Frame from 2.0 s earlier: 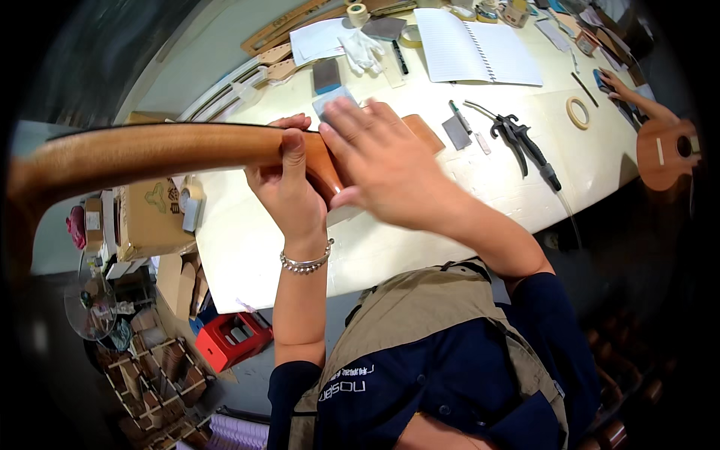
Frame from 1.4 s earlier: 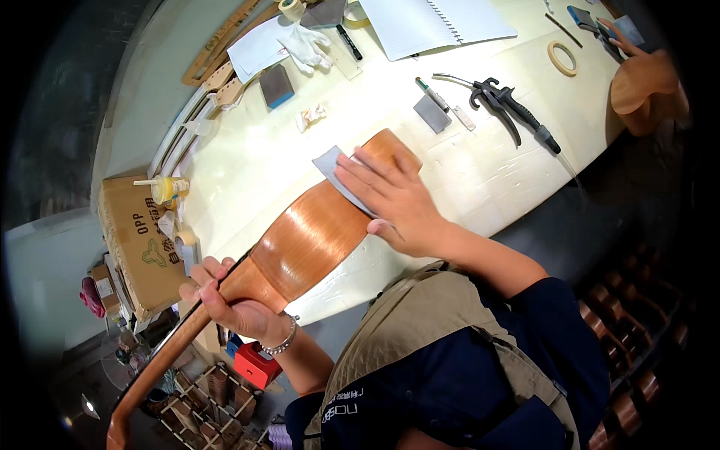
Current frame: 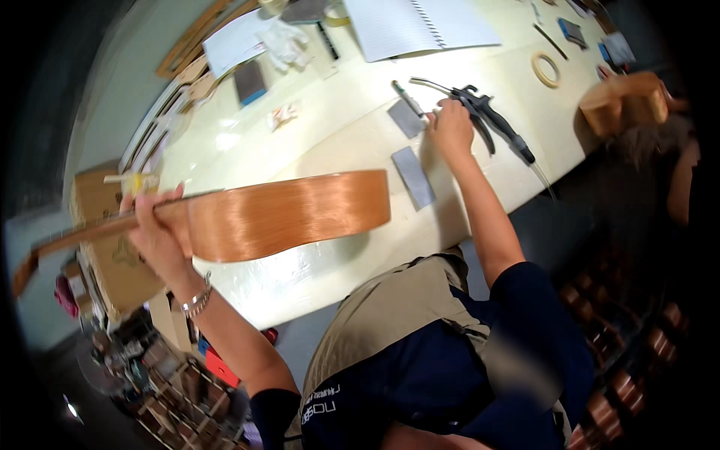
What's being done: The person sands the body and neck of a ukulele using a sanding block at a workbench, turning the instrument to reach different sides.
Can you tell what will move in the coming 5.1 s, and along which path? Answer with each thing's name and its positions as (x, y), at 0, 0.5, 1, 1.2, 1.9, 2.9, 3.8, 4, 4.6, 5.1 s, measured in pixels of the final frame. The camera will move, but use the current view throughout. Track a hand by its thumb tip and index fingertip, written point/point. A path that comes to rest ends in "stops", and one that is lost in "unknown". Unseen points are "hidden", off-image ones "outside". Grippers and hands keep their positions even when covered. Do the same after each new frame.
wooden ukulele: (253, 220) (280, 217) (280, 232) (281, 228) (281, 227) (277, 228) (269, 228) (268, 239) stops
small gray sandpaper piece: (406, 118) (406, 118) (406, 118) (406, 118) (406, 118) (406, 118) (391, 118) (361, 240) (334, 263) (341, 264)
thin metal scraper blade: (432, 117) (393, 152) (341, 255) (343, 254) (342, 252) (348, 261) (460, 159) stops
left hand: (143, 194)/(142, 185) (213, 122)/(220, 107) (217, 119)/(220, 107) (219, 118)/(221, 106) (223, 117)/(224, 105) (220, 120)/(222, 106) (211, 126)/(216, 112) (203, 135)/(210, 121) stops
right hand: (429, 119)/(439, 111) (401, 162)/(396, 152) (362, 238)/(360, 241) (365, 237)/(362, 239) (362, 241)/(362, 242) (364, 250)/(363, 251) (396, 132)/(408, 130) (376, 226)/(389, 221) (358, 273)/(327, 270) (355, 274)/(325, 271)

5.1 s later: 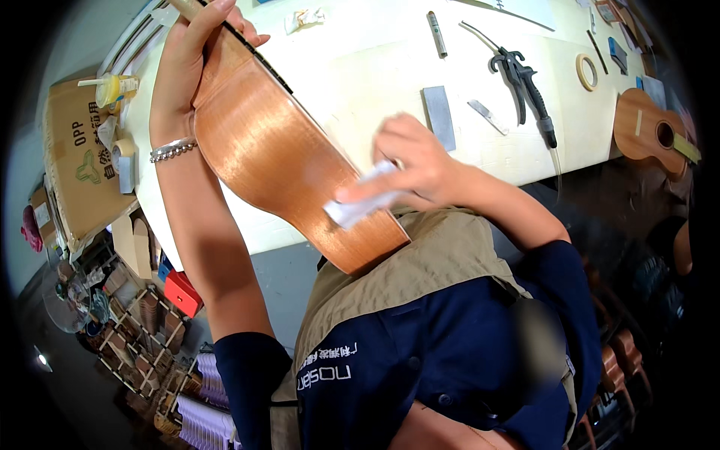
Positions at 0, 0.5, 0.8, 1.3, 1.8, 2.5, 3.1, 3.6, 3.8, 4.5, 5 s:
wooden ukulele: (266, 146) (264, 142) (260, 146) (225, 172) (241, 196) (300, 132) (273, 123) (262, 168) (256, 176) (258, 196) (258, 175)
long blue-gray sanding block: (439, 118) (439, 118) (439, 118) (439, 118) (444, 100) (445, 116) (420, 121) (417, 150) (419, 98) (199, 107) (327, 75)
small gray sandpaper piece: (362, 196) (381, 207) (378, 206) (442, 46) (432, 51) stops
left hand: (222, 3)/outside (225, 2)/outside (219, 6)/outside (126, 112)/(140, 120) (140, 209)/(155, 207) (153, 155)/(146, 131) (175, 140)/(172, 111) (150, 213)/(152, 210) (145, 232)/(156, 219) (150, 249)/(167, 254) (152, 244)/(170, 251)
right hand: (374, 212)/(342, 202) (387, 211)/(360, 208) (384, 216)/(359, 211) (441, 82)/(457, 46) (451, 127)/(448, 100) (359, 174)/(374, 95) (318, 208)/(346, 60) (430, 111)/(406, 104) (403, 110)/(396, 76) (243, 137)/(220, 96) (320, 92)/(307, 61)

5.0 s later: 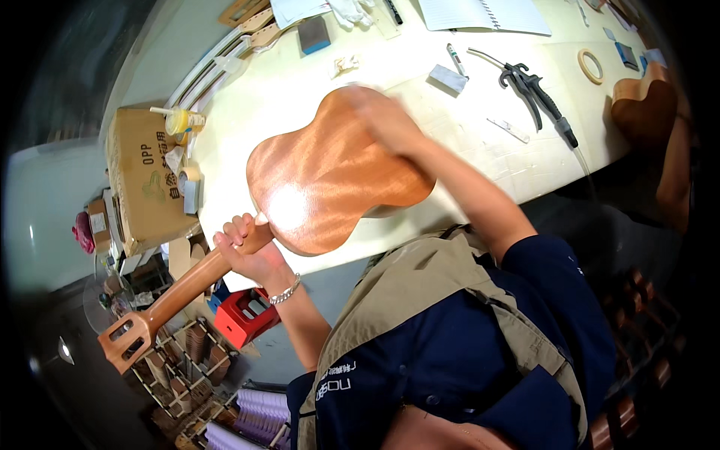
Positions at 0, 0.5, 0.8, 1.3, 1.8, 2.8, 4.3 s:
wooden ukulele: (313, 186) (322, 189) (317, 192) (320, 185) (330, 216) (267, 194) (329, 195)
long blue-gray sanding block: (360, 99) (413, 111) (354, 175) (389, 152) (251, 154) (483, 164) (370, 174)
left hand: (215, 231)/(230, 242) (220, 238)/(235, 247) (220, 243)/(241, 254) (224, 233)/(239, 243) (221, 221)/(233, 233) (249, 148)/(241, 134) (347, 205)/(319, 175)
right hand: (361, 120)/(348, 98) (397, 131)/(394, 107) (364, 220)/(347, 177) (392, 184)/(382, 151) (306, 161)/(281, 131) (505, 162)/(474, 154) (396, 199)/(382, 170)

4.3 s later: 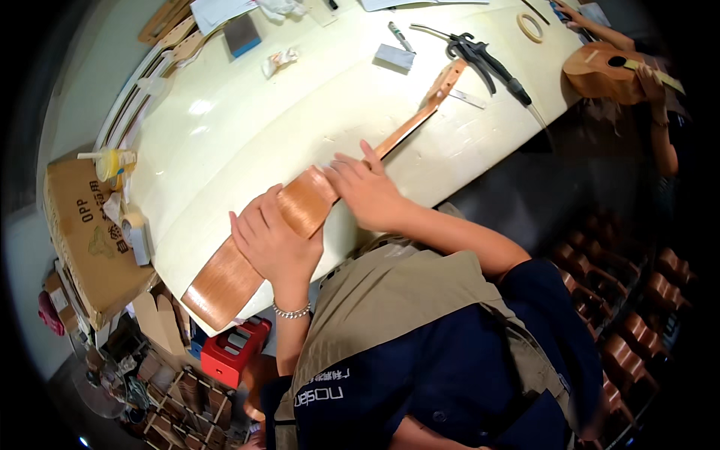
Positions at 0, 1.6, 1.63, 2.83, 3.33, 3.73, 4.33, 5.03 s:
wooden ukulele: (298, 205) (282, 205) (283, 209) (289, 228) (293, 217) (291, 205) (317, 218) (310, 209)
long blue-gray sanding block: (334, 172) (459, 60) (453, 65) (411, 100) (412, 100) (361, 127) (383, 123) (437, 92)
left hand: (319, 212)/(283, 185) (316, 233)/(304, 213) (324, 236)/(311, 214) (347, 234)/(330, 203) (285, 190)/(261, 170) (310, 213)/(269, 180) (335, 230)/(287, 201) (319, 233)/(276, 199)
right hand: (365, 192)/(344, 164) (480, 90)/(462, 53) (478, 92)/(458, 57) (417, 129)/(397, 100) (405, 128)/(406, 95) (368, 166)/(359, 132) (387, 161)/(381, 126) (423, 122)/(436, 90)

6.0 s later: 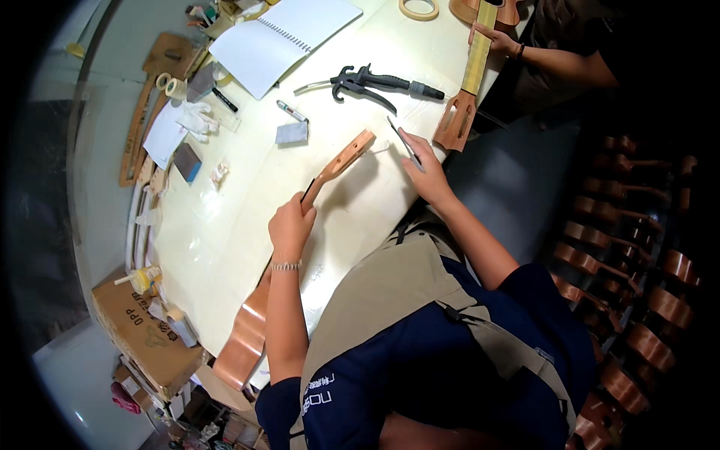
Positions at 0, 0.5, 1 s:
wooden ukulele: (254, 315) (238, 336) (230, 347)
long blue-gray sanding block: (405, 143) (304, 139) (307, 141)
left hand: (310, 209)/(304, 203) (262, 248)/(260, 244) (242, 259)/(242, 246)
right hand: (404, 160)/(396, 128) (359, 172)/(316, 131) (342, 186)/(298, 143)

